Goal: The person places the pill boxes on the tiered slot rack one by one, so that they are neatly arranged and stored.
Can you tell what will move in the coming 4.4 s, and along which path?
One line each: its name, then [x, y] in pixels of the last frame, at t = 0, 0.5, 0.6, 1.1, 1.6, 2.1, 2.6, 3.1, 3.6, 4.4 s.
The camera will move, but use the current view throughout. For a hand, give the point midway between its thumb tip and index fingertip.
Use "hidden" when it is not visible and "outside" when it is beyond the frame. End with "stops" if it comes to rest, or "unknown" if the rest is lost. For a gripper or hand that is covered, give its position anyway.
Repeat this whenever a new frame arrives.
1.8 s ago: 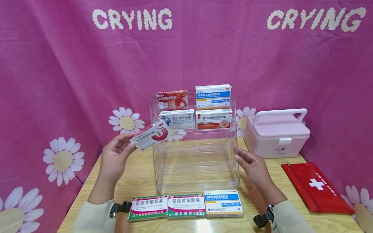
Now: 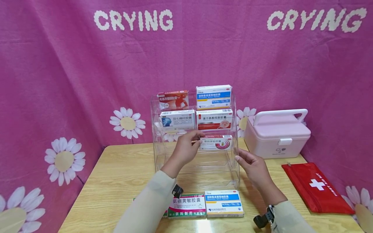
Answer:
green, pink and white pill box: [135, 201] [135, 201] [135, 201] [135, 201] [135, 201] [147, 209] [135, 203] [131, 201] [149, 177] [179, 135]
left hand: [205, 137] [203, 136] [200, 136] [172, 174] [150, 196] [145, 203] [134, 196] [127, 192] [141, 171] [170, 132]

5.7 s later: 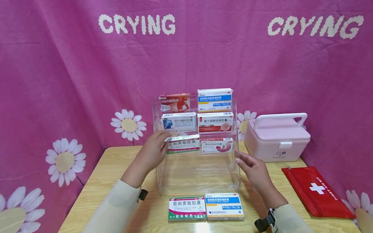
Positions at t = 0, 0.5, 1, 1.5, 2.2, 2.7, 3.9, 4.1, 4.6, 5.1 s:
green, pink and white pill box: [187, 209] [187, 209] [187, 208] [187, 209] [184, 211] [182, 205] [211, 161] [215, 162] stops
left hand: [174, 139] [181, 182] [180, 205] [181, 207] [178, 203] [173, 196] [201, 158] [204, 158] [205, 158] [200, 161]

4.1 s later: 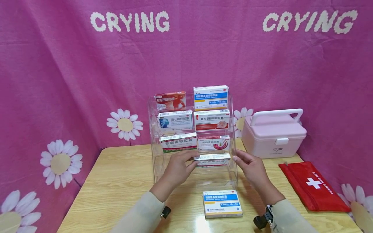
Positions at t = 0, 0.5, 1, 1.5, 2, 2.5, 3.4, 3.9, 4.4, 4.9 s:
blue and white pill box: [222, 203] [222, 203] [222, 203] [222, 203] [222, 204] [222, 204] [224, 208] [224, 208] [221, 213] [221, 215]
left hand: [202, 156] [202, 156] [198, 160] [208, 198] [210, 200] [211, 201] [211, 205] [212, 203] [210, 205] [206, 204]

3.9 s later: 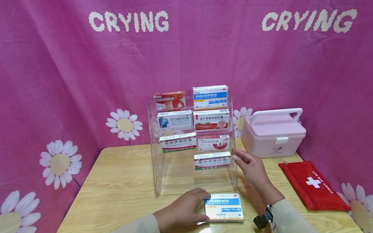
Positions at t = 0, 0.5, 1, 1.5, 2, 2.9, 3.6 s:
blue and white pill box: [224, 208] [221, 213] [220, 215] [195, 190] [169, 156] [176, 160] [176, 162]
left hand: [212, 203] [209, 205] [205, 204] [182, 184] [158, 158] [165, 158] [165, 157]

